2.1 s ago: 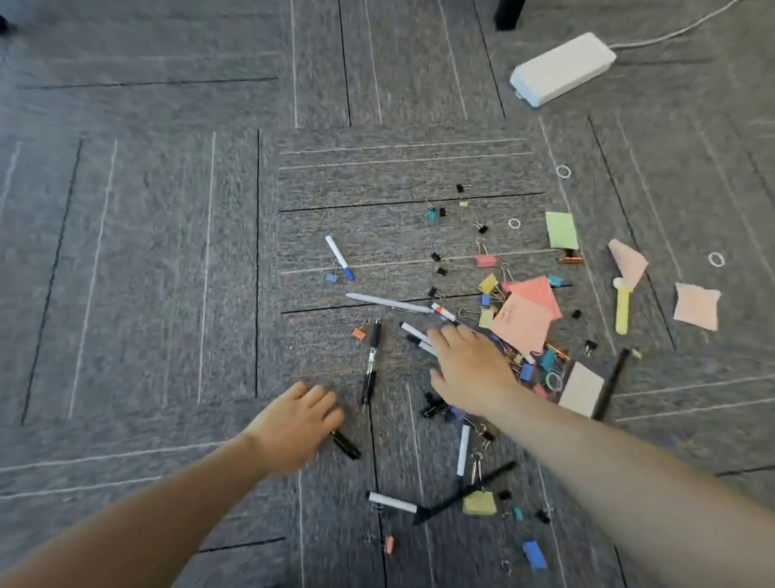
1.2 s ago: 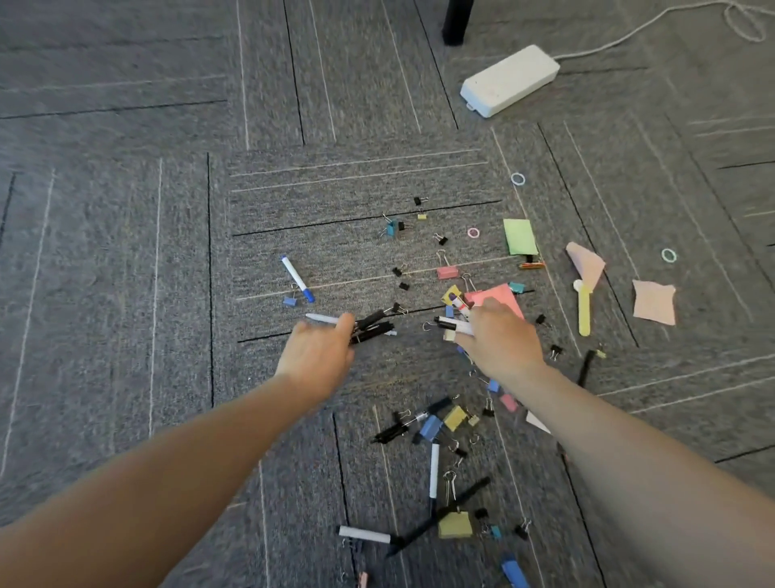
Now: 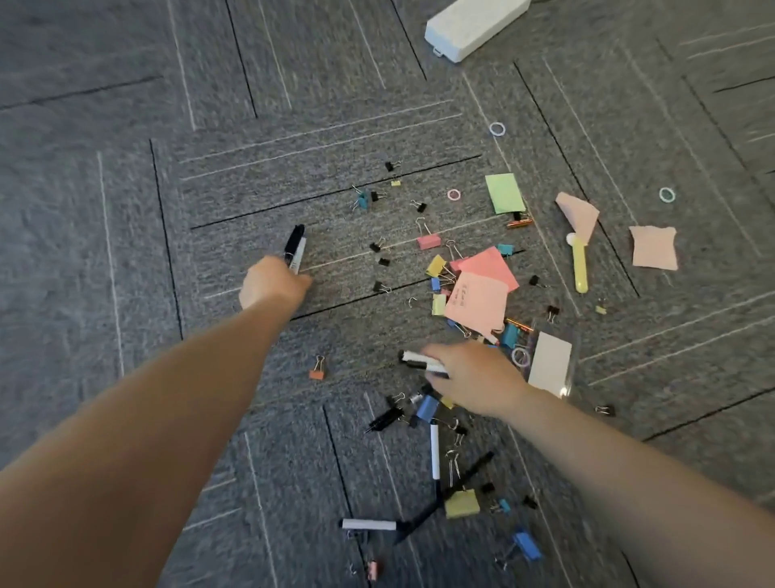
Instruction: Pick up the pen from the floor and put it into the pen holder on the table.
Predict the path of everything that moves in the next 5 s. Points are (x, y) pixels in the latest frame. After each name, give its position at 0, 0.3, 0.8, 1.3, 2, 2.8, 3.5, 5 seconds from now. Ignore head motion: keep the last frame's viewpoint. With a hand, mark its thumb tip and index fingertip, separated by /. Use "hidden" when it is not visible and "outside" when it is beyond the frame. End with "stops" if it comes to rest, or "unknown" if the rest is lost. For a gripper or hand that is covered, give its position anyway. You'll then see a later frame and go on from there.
bunch of black and grey pens: (294, 249) (319, 290) (378, 378) (401, 511) (342, 380) outside hidden hidden
bunch of white markers: (423, 361) (388, 386) (445, 493) (478, 415) (425, 396) outside hidden hidden
left hand: (299, 273)/(283, 281) (310, 319)/(300, 313) (368, 399)/(362, 387) (374, 516)/(382, 504) (329, 410)/(329, 394) unknown
right hand: (425, 370)/(417, 359) (424, 386)/(405, 376) (469, 492)/(467, 488) (481, 437)/(492, 425) (430, 426)/(441, 434) unknown

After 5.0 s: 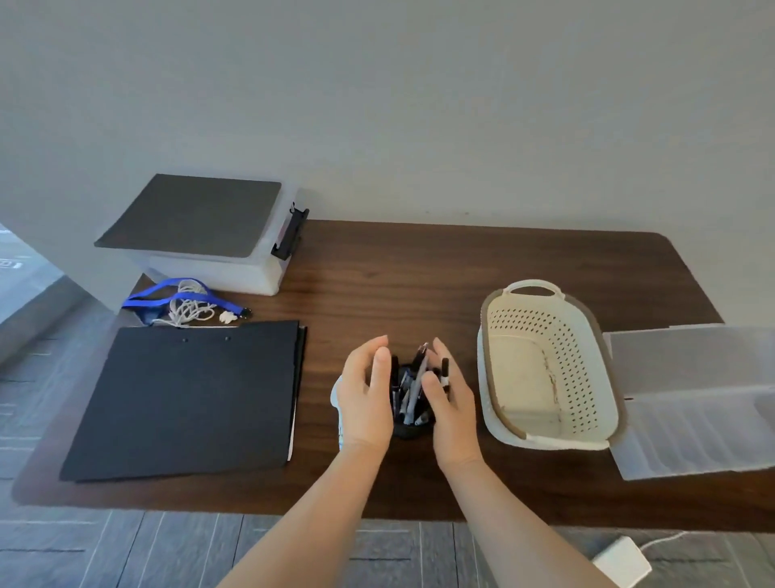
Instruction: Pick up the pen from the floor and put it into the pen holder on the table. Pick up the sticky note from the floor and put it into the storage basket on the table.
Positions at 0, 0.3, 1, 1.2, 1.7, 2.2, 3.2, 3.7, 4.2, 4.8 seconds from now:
left hand: (382, 348)/(389, 337) (366, 379)/(385, 383) (371, 382)/(384, 401) (357, 407)/(358, 430) (367, 416)/(364, 420) (416, 498)/(409, 494) outside outside outside outside
right hand: (418, 372)/(430, 342) (459, 354)/(458, 331) (479, 464)/(477, 463) (477, 477)/(483, 462) (436, 381)/(435, 375) (505, 484)/(505, 498) outside outside outside outside

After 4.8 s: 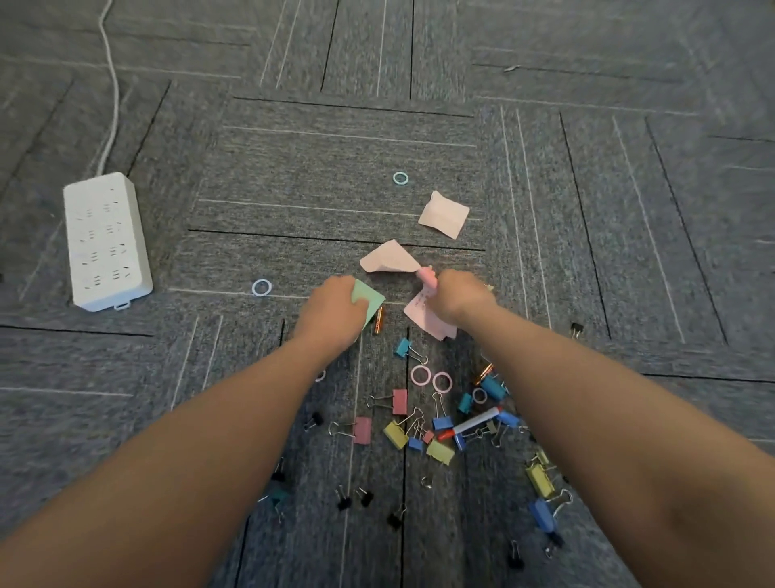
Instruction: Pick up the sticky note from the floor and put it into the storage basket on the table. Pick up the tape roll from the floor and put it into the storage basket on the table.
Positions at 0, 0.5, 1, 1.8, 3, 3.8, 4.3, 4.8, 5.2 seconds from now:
green sticky note: (367, 299) (363, 232) (387, 241) (432, 296) hidden hidden hidden hidden hidden
stack of pink sticky notes: (429, 309) (483, 265) (449, 217) (534, 355) hidden hidden hidden hidden hidden
folded pale pink sticky note: (389, 258) (395, 249) (404, 266) (418, 316) hidden hidden hidden hidden hidden
square pale pink sticky note: (443, 215) (443, 215) (435, 212) (511, 352) hidden hidden hidden hidden hidden
left hand: (358, 294)/(351, 301) (349, 269)/(380, 263) (383, 265)/(380, 251) (407, 307)/(430, 278) unknown
right hand: (436, 296)/(439, 295) (489, 238)/(481, 251) (434, 226)/(458, 206) (515, 364)/(539, 337) unknown

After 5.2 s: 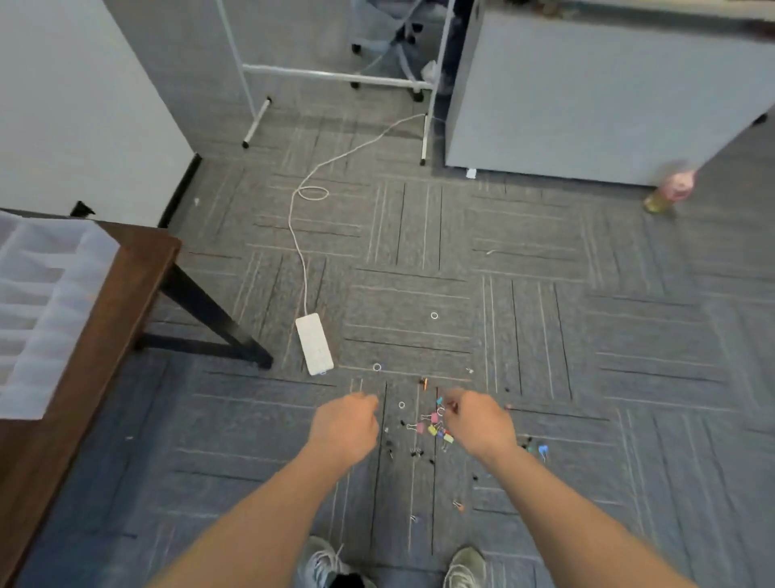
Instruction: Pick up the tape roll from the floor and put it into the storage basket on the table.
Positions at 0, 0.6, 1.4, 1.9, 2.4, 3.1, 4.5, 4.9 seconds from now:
pale blue tape roll: (377, 366) (377, 366) (400, 349) (403, 351) (402, 351) hidden hidden hidden
pink tape roll: (402, 405) (402, 405) (428, 340) hidden hidden hidden hidden hidden
left hand: (371, 409)/(368, 413) (378, 386)/(375, 387) (400, 347)/(398, 349) (406, 350)/(403, 349) (404, 350)/(401, 350) (442, 409)/(441, 407) (430, 402)/(430, 408) (434, 405)/(432, 411)
right hand: (450, 404)/(440, 402) (408, 408)/(409, 399) (429, 340)/(426, 337) (432, 319)/(436, 313) (436, 338)/(437, 342) (458, 413)/(457, 408) (472, 431)/(463, 419) (467, 428)/(459, 415)

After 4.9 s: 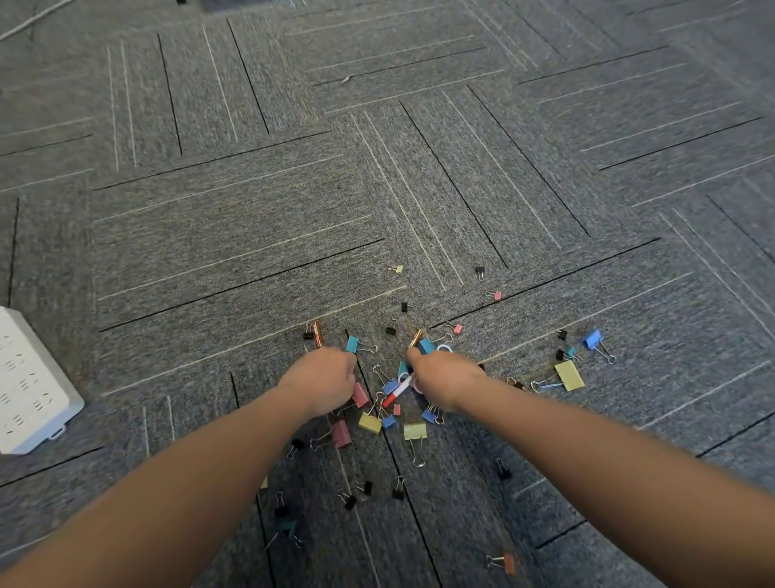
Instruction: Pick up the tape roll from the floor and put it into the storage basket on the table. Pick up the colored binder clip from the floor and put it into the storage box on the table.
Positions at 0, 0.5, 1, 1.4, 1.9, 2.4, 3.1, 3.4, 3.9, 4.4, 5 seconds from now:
pink tape roll: hidden (434, 362) (416, 350) (479, 339) (438, 374) hidden hidden hidden hidden hidden hidden
left hand: (346, 367)/(345, 383) (396, 377)/(400, 365) (400, 368)/(392, 374) (383, 353)/(376, 363) (311, 351)/(308, 348) unknown
right hand: (437, 377)/(412, 361) (443, 362)/(426, 356) (429, 347)/(412, 328) (473, 342)/(476, 349) (434, 370)/(432, 376) unknown

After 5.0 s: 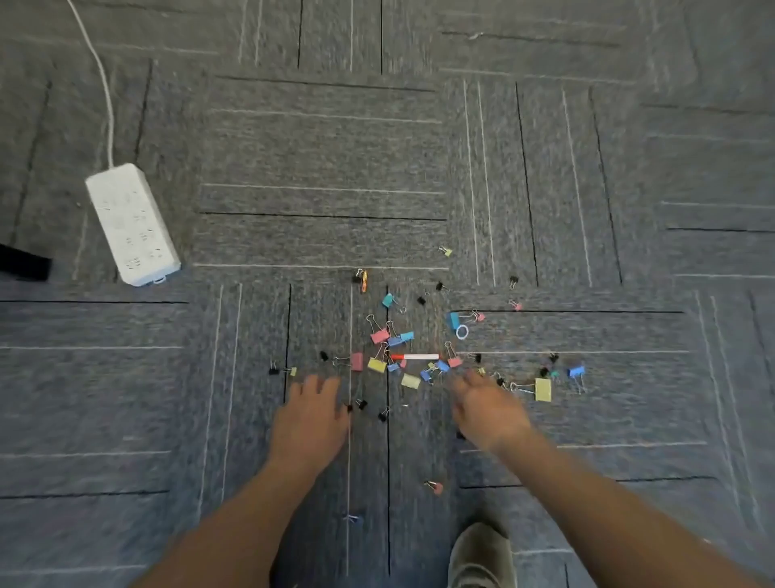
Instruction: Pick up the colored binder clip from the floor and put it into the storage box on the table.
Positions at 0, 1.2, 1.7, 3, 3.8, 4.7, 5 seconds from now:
bunch of pink and yellow binder clips: (366, 363) (382, 388) (347, 394) (132, 333) hidden hidden hidden
bunch of mixed colored binder clips: (430, 371) (424, 381) (389, 362) (245, 298) hidden hidden hidden
white marker with red cap: (415, 356) (415, 356) (407, 332) hidden hidden hidden hidden
left hand: (345, 401)/(336, 381) (386, 388)/(374, 383) (357, 420)/(339, 369) (143, 337)/(113, 323) unknown
right hand: (458, 401)/(451, 381) (432, 387)/(430, 375) (378, 396)/(373, 359) (226, 276)/(261, 291) unknown

